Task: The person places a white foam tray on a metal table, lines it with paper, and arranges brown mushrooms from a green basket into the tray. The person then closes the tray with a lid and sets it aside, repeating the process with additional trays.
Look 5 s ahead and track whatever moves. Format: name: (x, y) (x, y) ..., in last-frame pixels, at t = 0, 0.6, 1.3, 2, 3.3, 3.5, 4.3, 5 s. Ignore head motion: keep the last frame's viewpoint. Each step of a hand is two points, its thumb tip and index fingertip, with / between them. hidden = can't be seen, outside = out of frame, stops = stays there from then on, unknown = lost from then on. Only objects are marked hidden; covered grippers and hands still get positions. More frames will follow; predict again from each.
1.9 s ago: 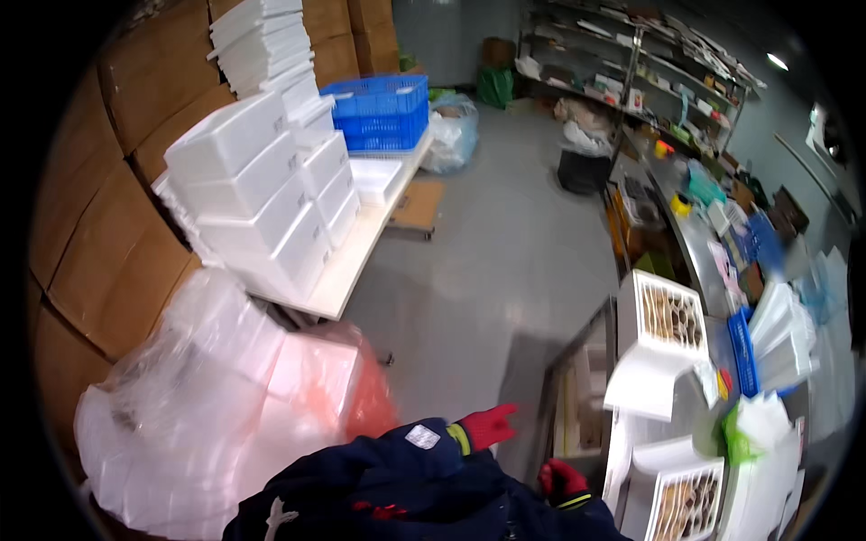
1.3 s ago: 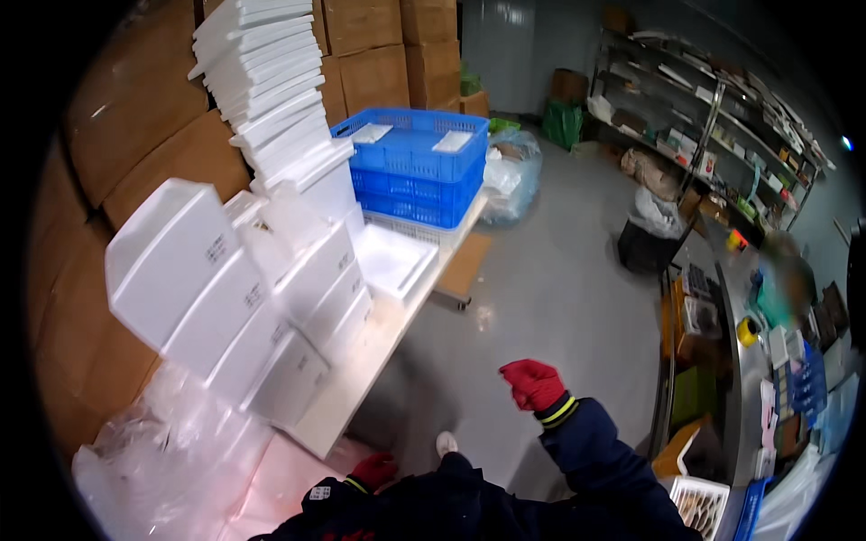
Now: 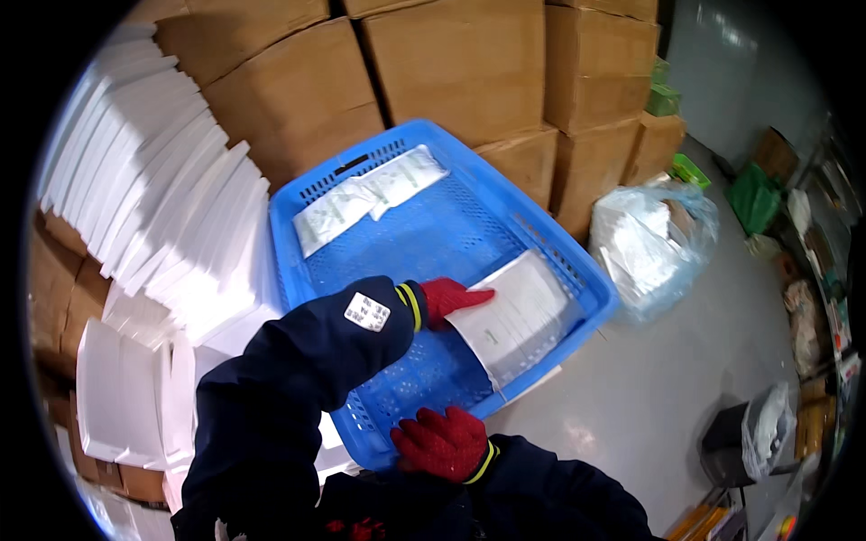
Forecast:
white ice pack: (514, 318) (212, 409) outside hidden hidden hidden hidden hidden
left hand: (478, 327)/(482, 305) (293, 391)/(308, 352) outside outside outside unknown
right hand: (401, 459)/(394, 432) (441, 432)/(434, 415) outside outside unknown

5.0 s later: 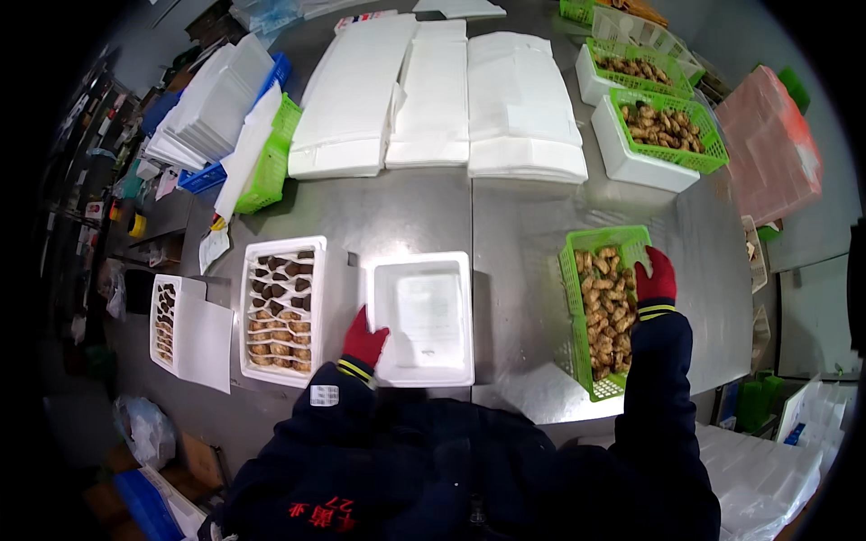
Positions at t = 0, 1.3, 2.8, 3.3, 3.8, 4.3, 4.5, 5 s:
white foam tray: (419, 319) (435, 304) (431, 319) stops
wide white paper liner: (430, 97) (434, 97) (491, 220) (435, 328) (432, 326) (436, 325) (441, 330) (441, 330)
left hand: (385, 330)/(368, 304) (424, 124)/(426, 114) (313, 242)/(307, 223) (387, 385)/(368, 343) (397, 329)/(377, 299) (420, 316)/(398, 281) (409, 304)/(376, 279) (406, 304)/(387, 279)
right hand: (638, 265)/(648, 247) (451, 356)/(437, 337) (719, 299)/(729, 270) (609, 313)/(626, 287) (466, 337)/(468, 298) (445, 334)/(446, 320) (466, 224)/(469, 208) (552, 129)/(545, 112)

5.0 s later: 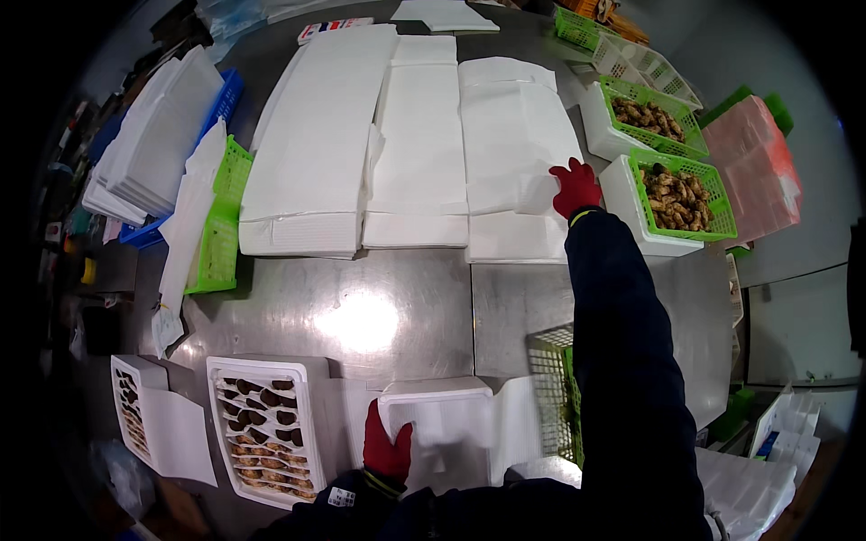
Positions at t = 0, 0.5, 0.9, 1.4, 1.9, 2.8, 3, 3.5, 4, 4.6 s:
white foam tray: (436, 436) (440, 436) (448, 492) (448, 492) (448, 492) (448, 492) (448, 492) (438, 467) (441, 452) (451, 449)
green basket of mushrooms: (574, 399) (574, 399) (574, 399) (574, 399) (574, 399) (574, 399) (574, 399) (574, 399) (574, 399) (607, 412)
long white paper strip: (521, 151) (538, 266) (505, 463) (502, 480) (471, 424) (445, 403) (444, 399) (440, 387) (435, 392) (440, 408)
left hand: (408, 427)/(382, 399) (413, 419)/(376, 391) (448, 479)/(440, 443) (420, 495)/(419, 477) (401, 389)/(389, 354) (450, 480)/(441, 472) (459, 490)/(446, 477) (452, 480)/(448, 472) (429, 478)/(427, 467) (442, 486)/(445, 471)
right hand: (564, 193)/(556, 171) (544, 331)/(541, 324) (495, 502)/(483, 488) (541, 485)/(536, 469) (579, 379)/(586, 356) (470, 467)/(477, 462) (455, 465)/(456, 458) (439, 411)/(415, 398) (460, 475)/(462, 475) (561, 434)/(568, 413)

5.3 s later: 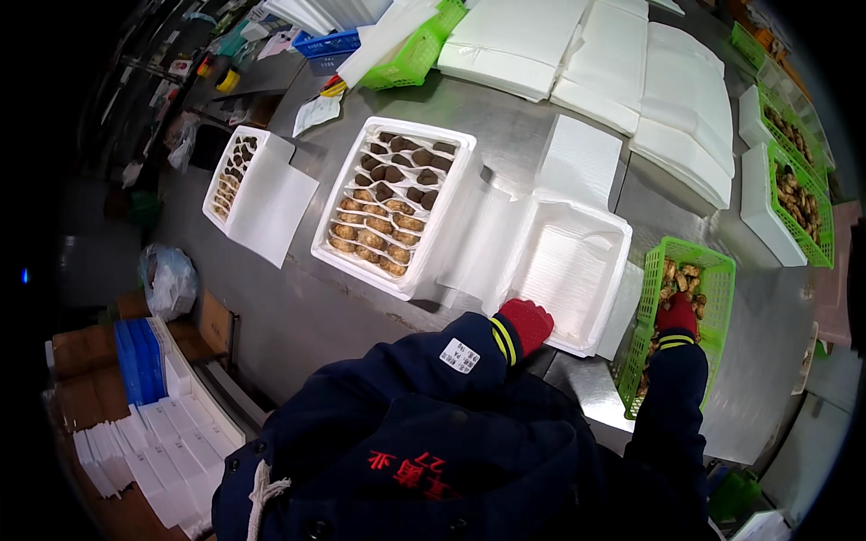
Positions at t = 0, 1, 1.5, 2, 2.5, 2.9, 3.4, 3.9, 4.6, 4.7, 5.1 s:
brown mushroom: hidden hidden hidden hidden hidden (679, 285) (670, 290) (658, 295) hidden hidden hidden
left hand: (535, 336)/(540, 321) (521, 297)/(513, 298) (521, 273)/(523, 274) (531, 299)/(520, 299) (548, 307)/(537, 305) (535, 300)/(526, 295) (551, 317)/(547, 307) (537, 294)/(541, 284) (537, 300)/(544, 287) stops
right hand: (662, 307)/(671, 299) (532, 312)/(535, 301) (665, 293)/(670, 282) (542, 314)/(540, 306) (678, 306)/(676, 296) (676, 302)/(678, 292) (571, 316)/(567, 307) (649, 304)/(657, 295) (549, 315)/(551, 313) (548, 314)/(550, 313) (561, 313)/(564, 312)

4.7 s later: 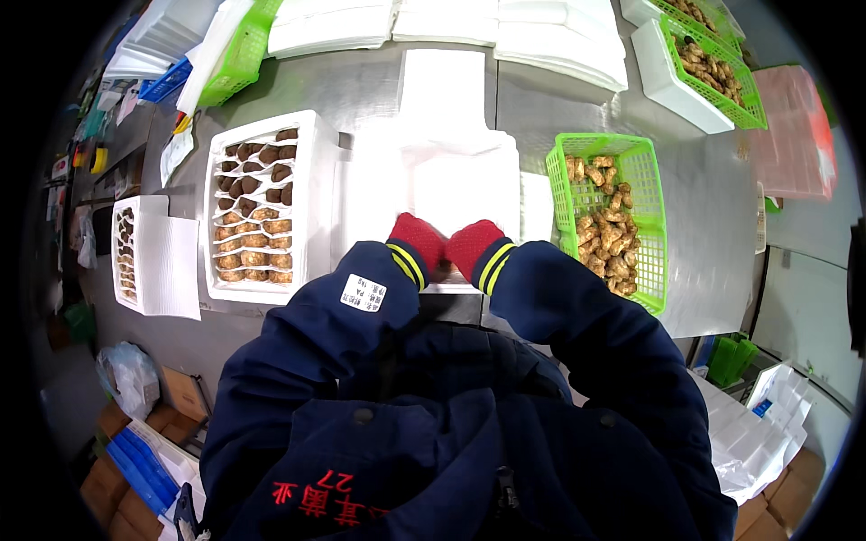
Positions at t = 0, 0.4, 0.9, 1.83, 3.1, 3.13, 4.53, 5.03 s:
long white paper strip: (453, 183) (452, 182) (451, 180) (447, 175) (447, 177) (447, 177) (455, 161) (457, 166)
brown mushroom: hidden hidden hidden (604, 227) (428, 250) stops
brown mushroom: hidden hidden hidden hidden (581, 230) (582, 230) (467, 249) (467, 249)
left hand: (441, 249)/(443, 232) (445, 248)/(445, 231) (457, 228)/(455, 210) (442, 253)/(465, 230) (414, 243)/(418, 237) (414, 238)/(422, 230) (454, 200)/(447, 197) (440, 256)/(434, 247)
right hand: (456, 259)/(458, 257) (468, 254)/(472, 251) (464, 253)/(472, 246) (595, 232)/(605, 220) (587, 226)/(588, 223) (589, 228)/(591, 223) (466, 225)/(469, 224) (463, 240)/(464, 234)

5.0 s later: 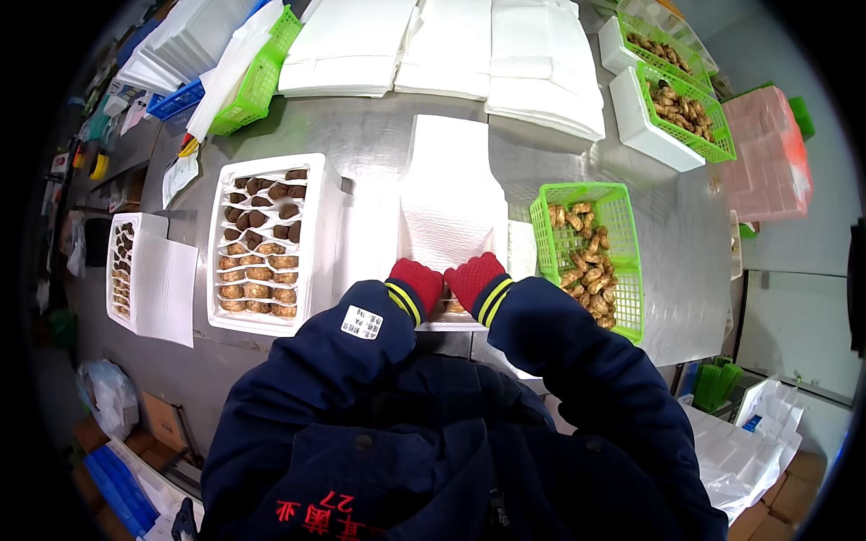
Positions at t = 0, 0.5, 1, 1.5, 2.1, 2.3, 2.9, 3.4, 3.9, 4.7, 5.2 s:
brown mushroom: hidden hidden (561, 215) (424, 273) (433, 274) stops
brown mushroom: hidden hidden hidden (555, 215) (549, 209) (566, 209) (474, 276) (467, 276) (467, 276) (467, 276) hidden
brown mushroom: hidden hidden hidden hidden hidden hidden (580, 208) (580, 208) (580, 208) (582, 212) (419, 258)
left hand: (433, 297)/(427, 289) (425, 292)/(417, 289) (430, 263)/(441, 249) (401, 260)/(415, 247) (417, 274)/(427, 263) (426, 272)/(433, 253) (462, 283)/(467, 269) (423, 248)/(421, 245) (435, 246)/(433, 238) (418, 263)/(426, 254) (390, 232)/(408, 216)
right hand: (454, 282)/(455, 277) (459, 292)/(461, 290) (556, 221)/(556, 209) (423, 272)/(420, 268) (547, 214)/(556, 205) (548, 216)/(562, 196) (506, 252)/(508, 236) (460, 269)/(458, 253) (458, 269)/(459, 260) (572, 222)/(574, 214) (425, 259)/(420, 251)

